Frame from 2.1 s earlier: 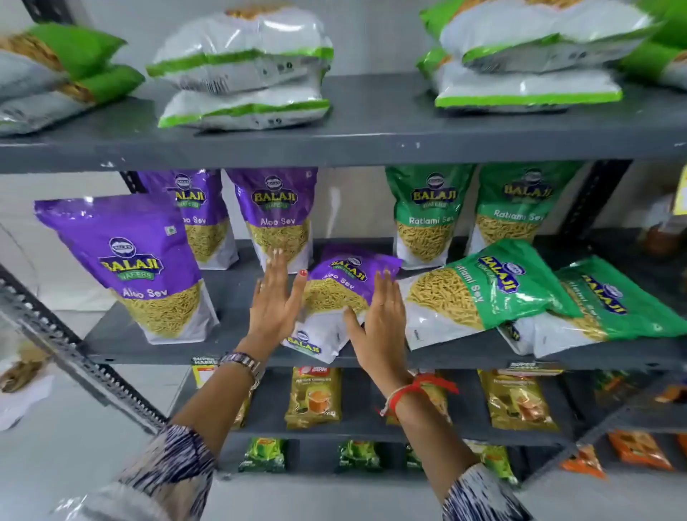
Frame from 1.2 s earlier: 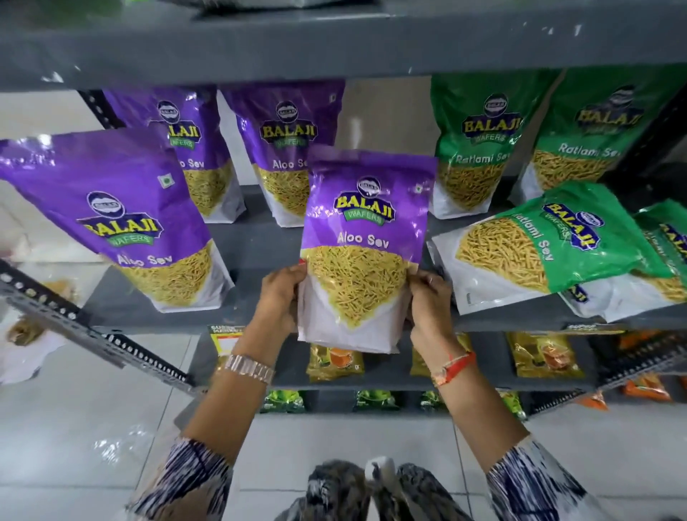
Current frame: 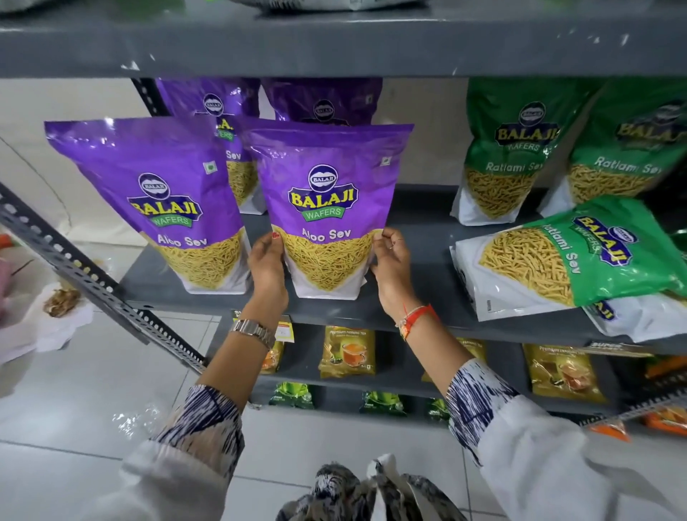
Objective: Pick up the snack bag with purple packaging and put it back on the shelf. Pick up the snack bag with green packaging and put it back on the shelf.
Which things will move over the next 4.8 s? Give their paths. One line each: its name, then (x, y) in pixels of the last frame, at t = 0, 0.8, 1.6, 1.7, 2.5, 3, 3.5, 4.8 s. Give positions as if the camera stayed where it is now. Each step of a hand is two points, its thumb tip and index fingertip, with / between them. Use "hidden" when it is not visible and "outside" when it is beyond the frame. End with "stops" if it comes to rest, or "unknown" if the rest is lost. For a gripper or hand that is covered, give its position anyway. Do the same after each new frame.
green Balaji Ratlami Sev bag: (569, 258) (547, 264) (570, 260) (577, 260) (510, 230) stops
green Balaji Ratlami Sev bag: (657, 301) (657, 301) (657, 301) (657, 301) (657, 301) (657, 301) (671, 284) outside
left hand: (279, 238)/(282, 233) (499, 226)/(497, 221) (501, 255)/(503, 254) (497, 258)/(506, 258) (448, 238)/(459, 232) (646, 264)/(638, 242) (650, 248)/(628, 253) (604, 275)/(631, 278)
right hand: (374, 235)/(370, 232) (551, 305)/(545, 310) (634, 299)/(630, 291) (639, 296)/(637, 289) (574, 238)/(565, 235) outside outside outside

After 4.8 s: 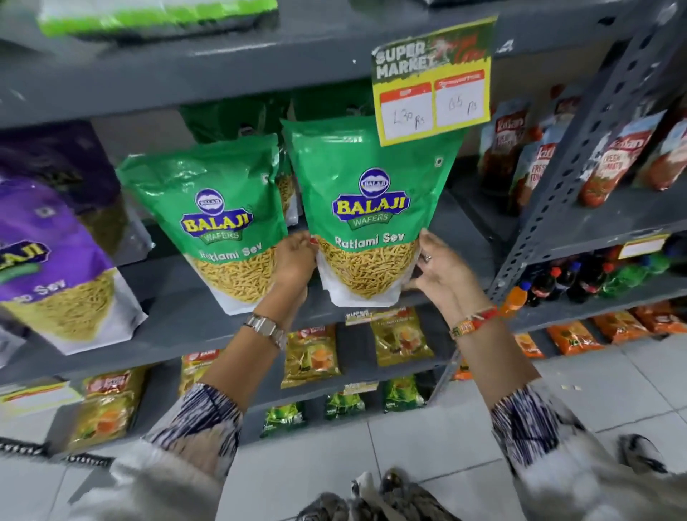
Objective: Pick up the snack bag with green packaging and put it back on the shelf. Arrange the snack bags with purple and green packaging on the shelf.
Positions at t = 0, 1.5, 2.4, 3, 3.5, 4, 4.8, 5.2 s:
green Balaji Ratlami Sev bag: (369, 220) (348, 210) (348, 210) (348, 210) (345, 211) (344, 222) stops
left hand: (311, 253)/(326, 250) (211, 279)/(238, 281) (194, 257)/(193, 255) (194, 282)/(185, 272) (309, 249)/(301, 246) (295, 283)/(296, 269) (17, 322)/(3, 307) outside/(27, 292)
right hand: (414, 234)/(409, 230) (369, 264)/(369, 260) (251, 256)/(282, 230) (324, 269)/(332, 253) (373, 234)/(380, 222) (383, 258)/(393, 248) (133, 295)/(161, 274) (91, 289)/(120, 282)

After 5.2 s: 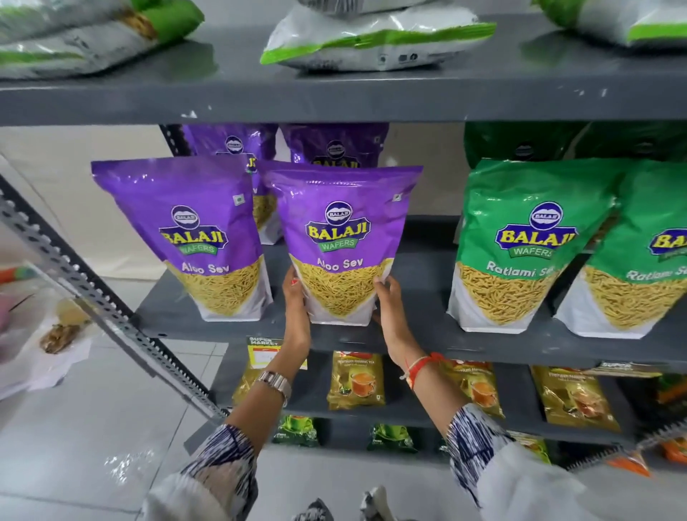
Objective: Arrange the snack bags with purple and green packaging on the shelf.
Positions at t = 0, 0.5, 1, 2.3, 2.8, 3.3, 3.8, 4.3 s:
green Balaji Ratlami Sev bag: (526, 250) (526, 250) (526, 250) (526, 250) (526, 250) (526, 250) (531, 248) (541, 249)
green Balaji Ratlami Sev bag: (649, 261) (649, 261) (649, 261) (649, 261) (673, 251) outside stops
left hand: (303, 268)/(299, 263) (290, 269)/(292, 263) (168, 296)/(160, 287) (584, 310)/(549, 285) (618, 284)/(586, 268) (607, 301)/(598, 288) (450, 273)/(433, 261) (478, 273)/(473, 264)
right hand: (369, 275)/(370, 272) (362, 277)/(365, 271) (256, 309)/(263, 286) (660, 309)/(679, 303) (683, 289)/(667, 288) outside (552, 295)/(542, 279) (571, 288)/(560, 281)

